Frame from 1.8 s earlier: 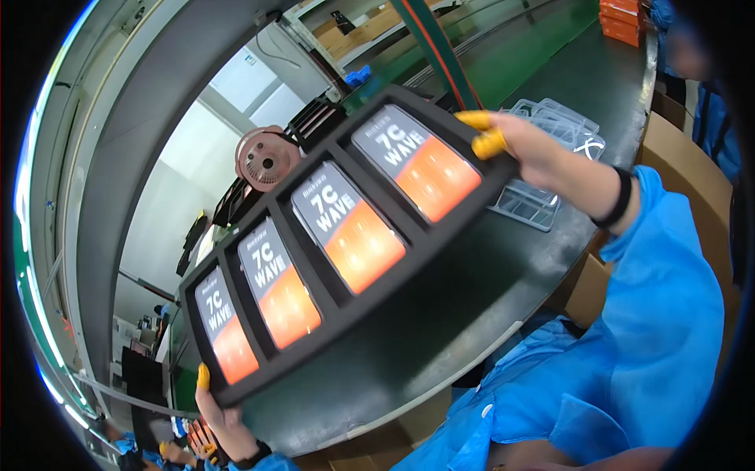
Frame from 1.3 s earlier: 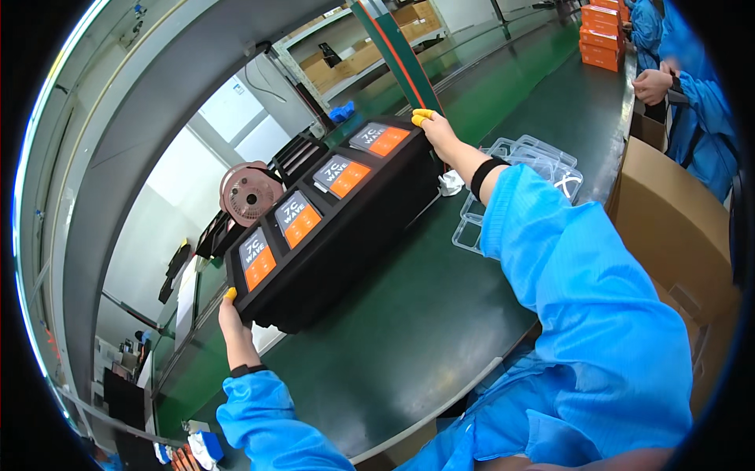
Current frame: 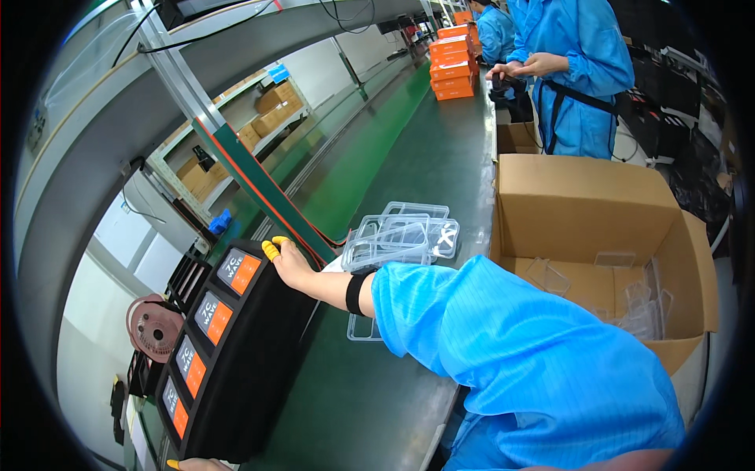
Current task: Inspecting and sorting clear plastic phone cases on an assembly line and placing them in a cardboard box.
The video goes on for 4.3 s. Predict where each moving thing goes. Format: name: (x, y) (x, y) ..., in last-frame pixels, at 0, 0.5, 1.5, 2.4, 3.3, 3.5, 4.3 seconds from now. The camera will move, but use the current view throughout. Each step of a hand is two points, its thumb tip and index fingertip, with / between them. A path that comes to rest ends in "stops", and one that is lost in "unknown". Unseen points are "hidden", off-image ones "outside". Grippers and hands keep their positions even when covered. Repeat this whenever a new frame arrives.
left hand: (184, 463)/(187, 466) (230, 468)/(232, 465) (315, 438)/(298, 431) (316, 438)/(313, 442) (375, 410)/(340, 388) (421, 372)/(375, 350) (434, 355)/(392, 336)
right hand: (267, 249)/(276, 242) (294, 270)/(299, 260) (350, 444)/(345, 438) (348, 444)/(345, 438) (393, 255)/(416, 230) (394, 277)/(418, 248) (348, 283)/(344, 280)

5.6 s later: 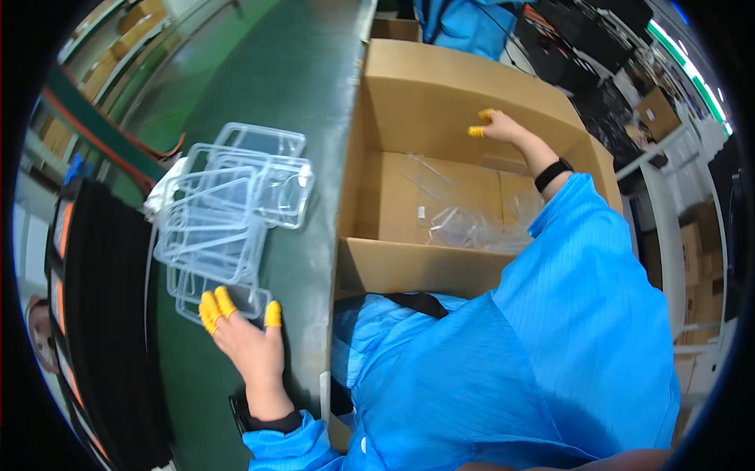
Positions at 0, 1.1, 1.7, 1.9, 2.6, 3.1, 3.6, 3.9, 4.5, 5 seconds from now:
bunch of clear phone cases: (474, 231) hidden hidden hidden hidden hidden hidden hidden (455, 148) (232, 73)
left hand: (269, 308)/(218, 289) (270, 314)/(225, 292) (285, 284)/(230, 274) (287, 284)/(234, 273) (286, 292)/(233, 278) (287, 292)/(235, 279) (286, 289)/(234, 275) (287, 283)/(233, 269) (276, 289)/(224, 275) (268, 285)/(199, 279)

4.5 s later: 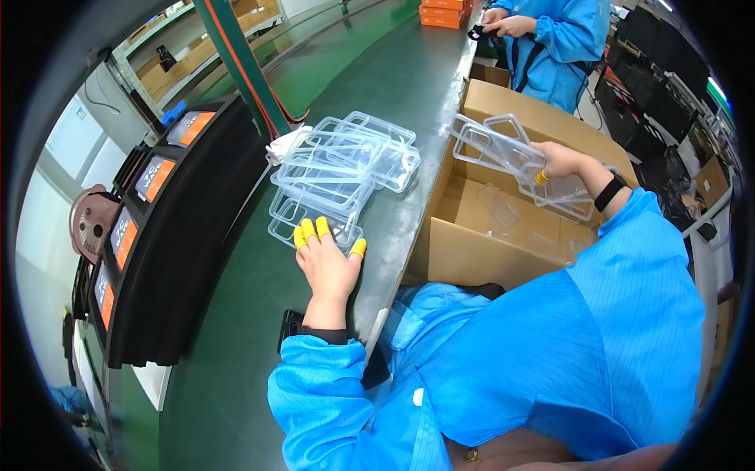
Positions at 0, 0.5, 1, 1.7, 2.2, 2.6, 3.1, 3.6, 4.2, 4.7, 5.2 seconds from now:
bunch of clear phone cases: (521, 162) (411, 68) (284, 85) (284, 42) (333, 35) (327, 49) (339, 53) (381, 141) (347, 138) (346, 152) (354, 155)
left hand: (358, 246)/(317, 222) (358, 233)/(305, 208) (343, 241)/(302, 221) (329, 135)/(279, 122) (340, 103)/(321, 93) (341, 113)/(323, 98) (341, 110)/(324, 93) (395, 165)/(359, 129) (306, 127)/(312, 130) (307, 173)/(264, 181) (274, 188)/(252, 182)
right hand: (542, 179)/(526, 155) (462, 105)/(420, 71) (317, 115)/(292, 95) (314, 89)/(290, 62) (346, 60)/(328, 51) (367, 72)/(333, 67) (376, 61)/(350, 61) (382, 110)/(358, 114) (405, 142)/(401, 140) (394, 108)/(406, 99) (403, 108)/(404, 101)

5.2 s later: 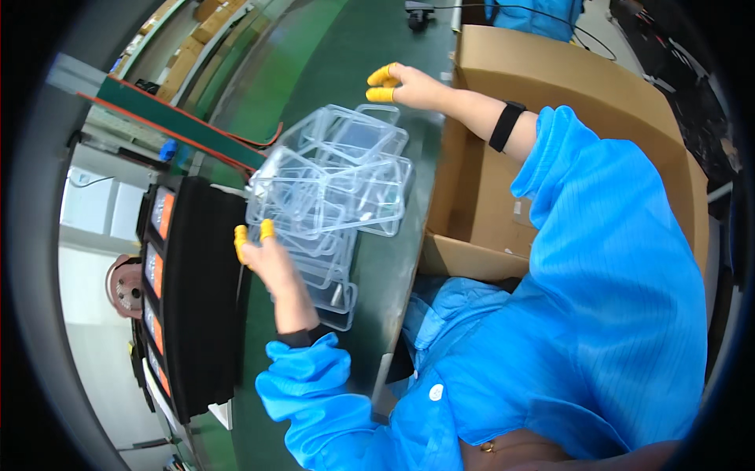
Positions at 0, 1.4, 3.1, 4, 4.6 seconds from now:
bunch of clear phone cases: hidden (534, 188) hidden (321, 150) (307, 170)
left hand: (260, 232)/(241, 228) (298, 312)/(284, 310) (317, 303)/(290, 294) (296, 215)/(264, 222) (305, 250)/(278, 267)
right hand: (370, 100)/(374, 84) (534, 171)/(530, 170) unknown

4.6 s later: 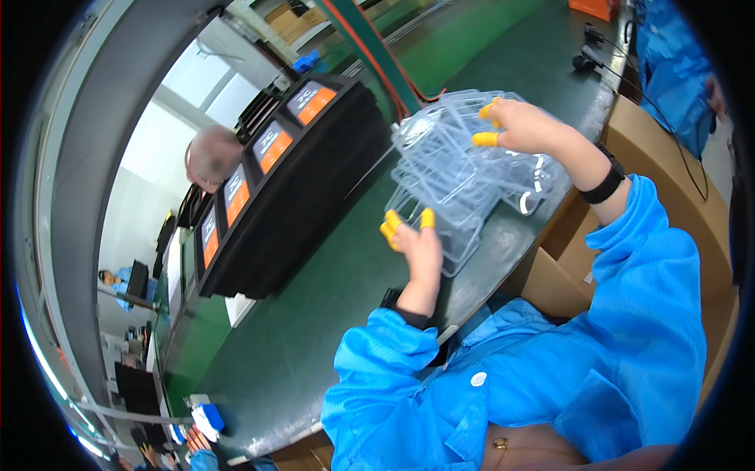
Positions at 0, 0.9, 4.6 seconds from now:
left hand: (428, 210)/(390, 212) (417, 328)/(413, 305) (363, 293)/(328, 280)
right hand: (481, 139)/(489, 115) (431, 332)/(415, 327) (474, 215)/(457, 211)

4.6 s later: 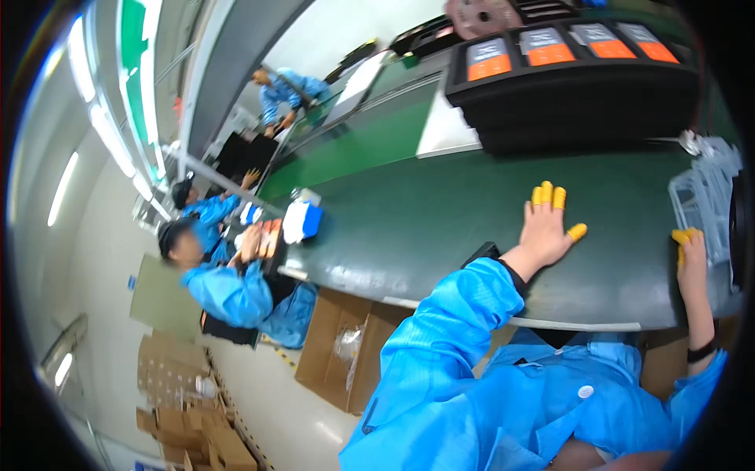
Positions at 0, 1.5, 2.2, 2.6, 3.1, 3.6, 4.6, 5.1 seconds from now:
left hand: (578, 228)/(556, 190) (610, 229)/(597, 194) (612, 220)/(599, 188) (608, 229)/(604, 211) (607, 230)/(604, 213) (606, 230)/(603, 213) (596, 229)/(593, 210) (596, 219)/(588, 212)
right hand: (683, 252)/(679, 235) (707, 220)/(712, 194) (643, 220)/(639, 202) (620, 231)/(626, 201) (621, 234)/(625, 205) (620, 235)/(625, 206) (606, 233)/(613, 228) (596, 228)/(606, 219)

